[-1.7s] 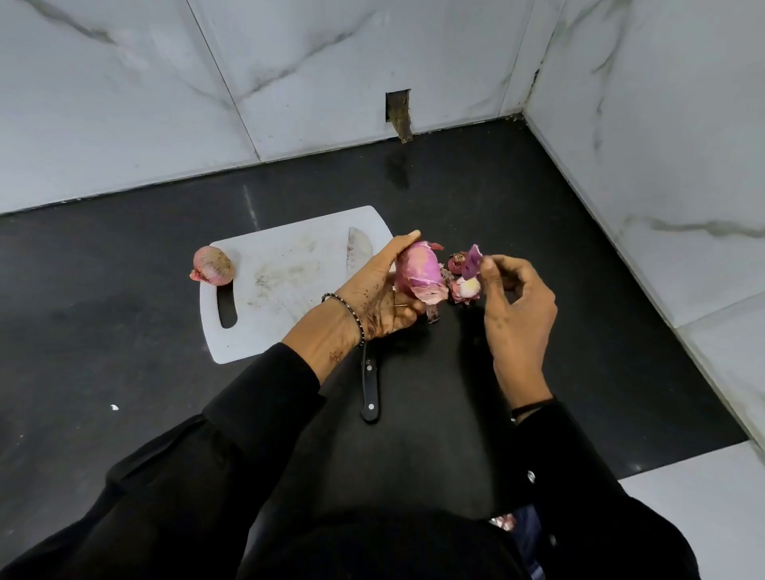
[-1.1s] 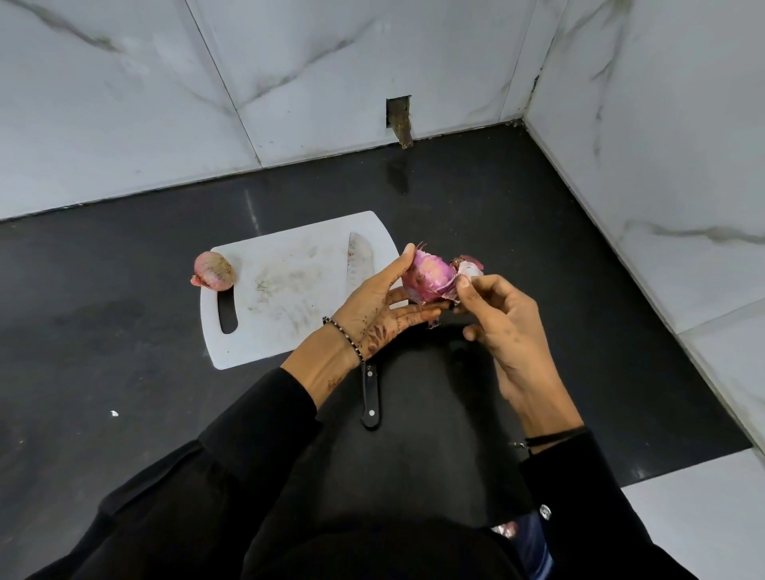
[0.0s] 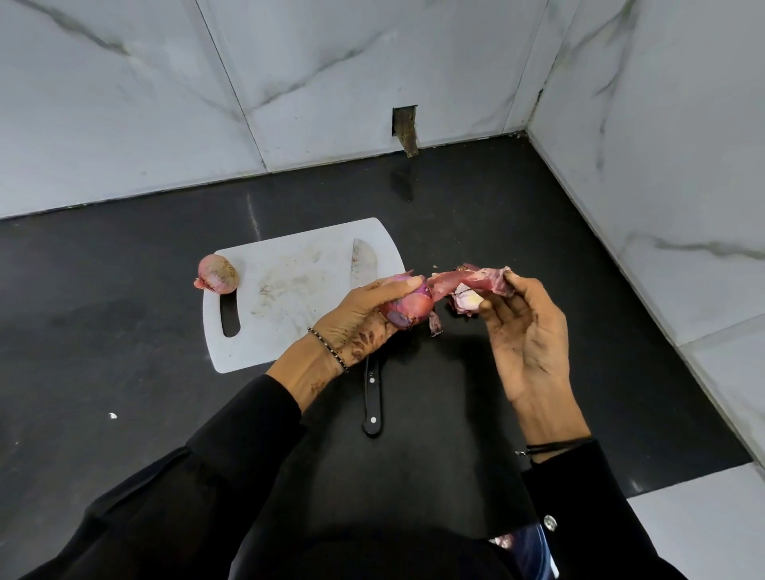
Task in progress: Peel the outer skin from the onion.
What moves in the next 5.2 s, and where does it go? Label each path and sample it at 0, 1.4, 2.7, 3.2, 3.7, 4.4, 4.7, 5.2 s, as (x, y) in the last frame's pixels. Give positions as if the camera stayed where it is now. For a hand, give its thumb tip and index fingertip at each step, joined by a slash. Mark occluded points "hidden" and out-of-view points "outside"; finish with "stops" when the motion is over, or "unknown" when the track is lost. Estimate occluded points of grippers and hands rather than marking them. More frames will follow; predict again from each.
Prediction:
purple-red onion: (406, 301) (414, 285) (413, 290) (421, 288) (413, 292) stops
left hand: (419, 290)/(427, 283) (427, 265)/(438, 263) (436, 264)/(441, 272) (434, 265)/(446, 268) (433, 264)/(438, 273) (443, 262)/(454, 275) (440, 267)/(454, 276) (435, 265)/(442, 280)
right hand: (505, 275)/(504, 274) (421, 297)/(433, 275) (422, 299)/(437, 281) (430, 297)/(453, 279) (423, 302)/(434, 284) (434, 301)/(449, 293) (449, 298)/(449, 276) (439, 315)/(430, 307)

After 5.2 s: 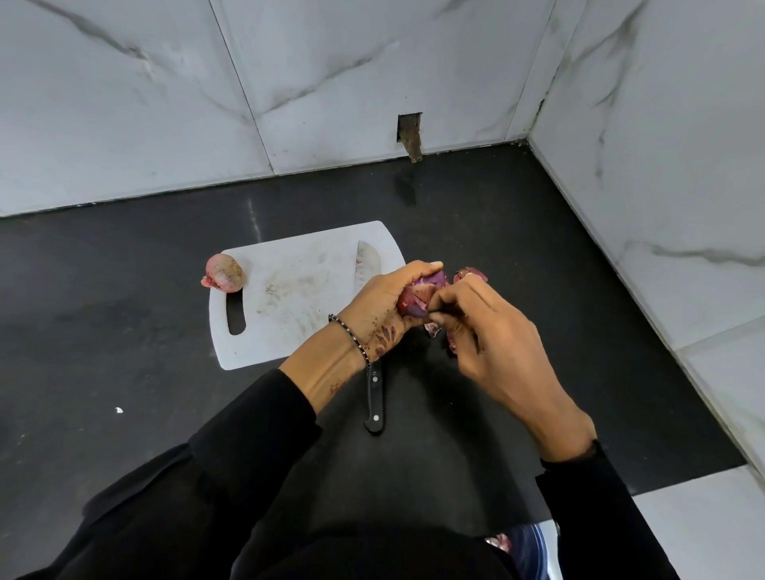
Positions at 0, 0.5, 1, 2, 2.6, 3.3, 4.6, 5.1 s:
purple-red onion: (422, 295) (418, 287) (408, 294) (416, 300) (419, 298) (426, 299) (400, 288) (411, 287)
left hand: (439, 267)/(446, 281) (425, 255)/(426, 275) (417, 261)/(414, 283) (420, 258)/(427, 290) (428, 271)/(426, 296) (435, 276)/(434, 300) (392, 265)/(423, 309) (404, 260)/(432, 299)
right hand: (443, 315)/(434, 308) (452, 339)/(445, 333) (469, 333)/(460, 326) (440, 307)/(443, 310) (461, 301)/(460, 306) (461, 303)/(470, 307) (495, 291)/(503, 299) (445, 302)/(443, 287)

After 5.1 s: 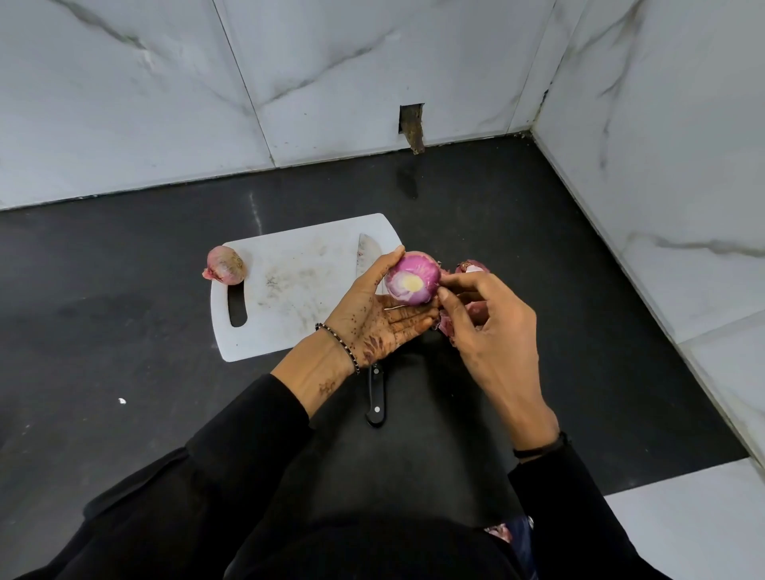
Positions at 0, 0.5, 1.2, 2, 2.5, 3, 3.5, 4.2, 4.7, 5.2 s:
purple-red onion: (412, 279) (417, 289) (415, 310) (413, 304) (411, 299) (397, 296) (395, 288) (398, 291) (394, 287) (390, 282)
left hand: (405, 251)/(433, 291) (417, 271)/(422, 291) (432, 343)/(410, 276) (427, 344)/(411, 270) (414, 312)/(418, 269) (403, 316)/(411, 273) (405, 308)/(405, 263) (407, 315)/(403, 267) (383, 276)/(416, 277) (383, 275)/(408, 271)
right hand: (446, 293)/(444, 278) (470, 300)/(466, 292) (452, 306)/(450, 295) (458, 296)/(443, 282) (451, 296)/(445, 283) (452, 281)/(437, 282) (437, 294)/(431, 294) (439, 288)/(430, 302) (434, 283)/(424, 303) (437, 262)/(419, 289)

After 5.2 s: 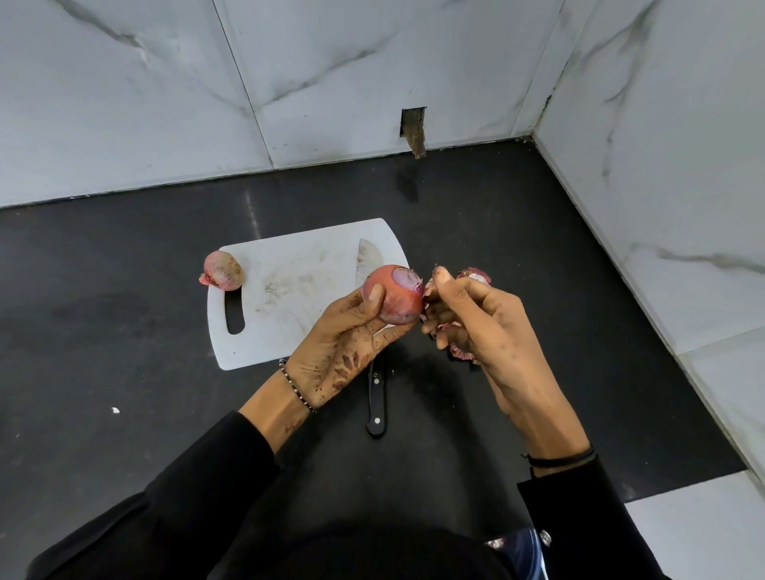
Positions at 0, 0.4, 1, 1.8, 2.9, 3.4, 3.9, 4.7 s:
purple-red onion: (393, 294) (397, 297) (397, 289) (389, 294) (407, 302) (401, 299) (392, 297) (402, 295)
left hand: (388, 290)/(411, 282) (383, 284)/(414, 284) (408, 307)/(407, 285) (384, 265)/(408, 295) (406, 272)/(422, 285) (400, 261)/(424, 294) (389, 256)/(417, 299) (408, 252)/(425, 299)
right hand: (442, 275)/(423, 302) (433, 296)/(417, 307) (426, 297)/(415, 312) (439, 305)/(440, 316) (431, 307)/(428, 297) (444, 293)/(444, 276) (430, 298)/(428, 284) (415, 320)/(427, 313)

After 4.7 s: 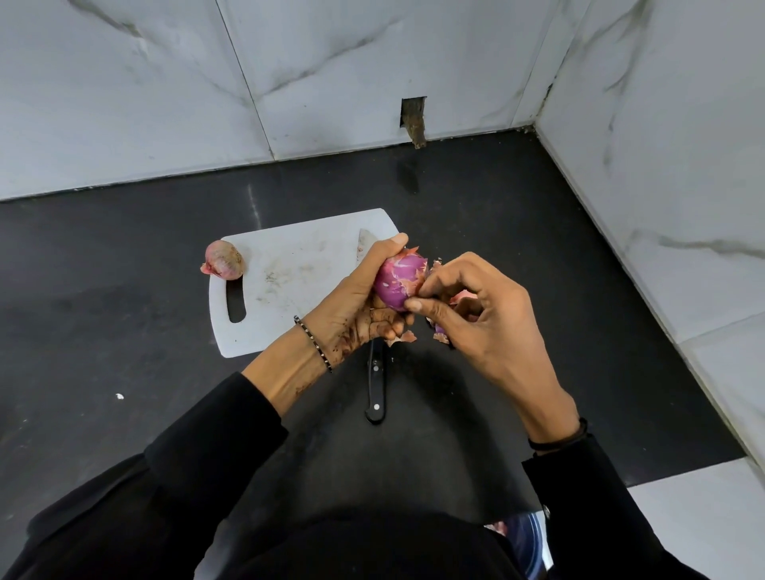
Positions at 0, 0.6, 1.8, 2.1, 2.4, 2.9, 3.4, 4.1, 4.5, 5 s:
left hand: (406, 237)/(423, 285) (416, 234)/(431, 280) (409, 234)/(420, 293) (399, 241)/(425, 292) (398, 241)/(426, 295) (397, 237)/(418, 276) (398, 230)/(421, 280) (396, 224)/(420, 275) (400, 229)/(417, 290) (412, 244)/(415, 312)
right hand: (412, 304)/(425, 297) (427, 303)/(434, 282) (432, 289)/(430, 284) (435, 293)/(430, 288) (446, 277)/(442, 279) (420, 283)/(424, 269) (413, 288)/(418, 279) (416, 283)/(425, 271) (425, 284)/(425, 264) (416, 294)/(428, 286)

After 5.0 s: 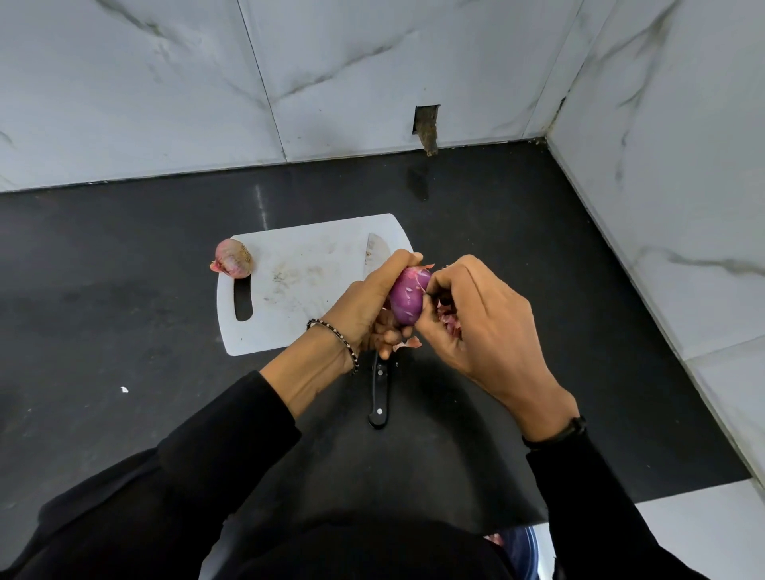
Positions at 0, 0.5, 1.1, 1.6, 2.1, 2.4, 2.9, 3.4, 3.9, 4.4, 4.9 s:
purple-red onion: (410, 295) (411, 302) (410, 292) (406, 287) (397, 302) (409, 324) (403, 300) (393, 291) (388, 281) (398, 292) (400, 292)
left hand: (423, 251)/(423, 319) (421, 267)/(419, 319) (416, 257)/(432, 320) (407, 251)/(430, 309) (396, 266)/(424, 322) (419, 315)/(428, 308) (425, 314)/(418, 274) (405, 295)/(396, 270) (389, 274)/(391, 270) (394, 290)/(409, 268) (401, 308)/(411, 259)
right hand: (425, 301)/(437, 294) (420, 317)/(431, 305) (459, 283)/(457, 287) (480, 277)/(482, 276) (486, 256)/(496, 250) (490, 256)/(497, 248) (478, 271)/(478, 255) (471, 285)/(467, 271) (493, 280)/(488, 267) (457, 285)/(448, 277) (427, 300)/(424, 279)

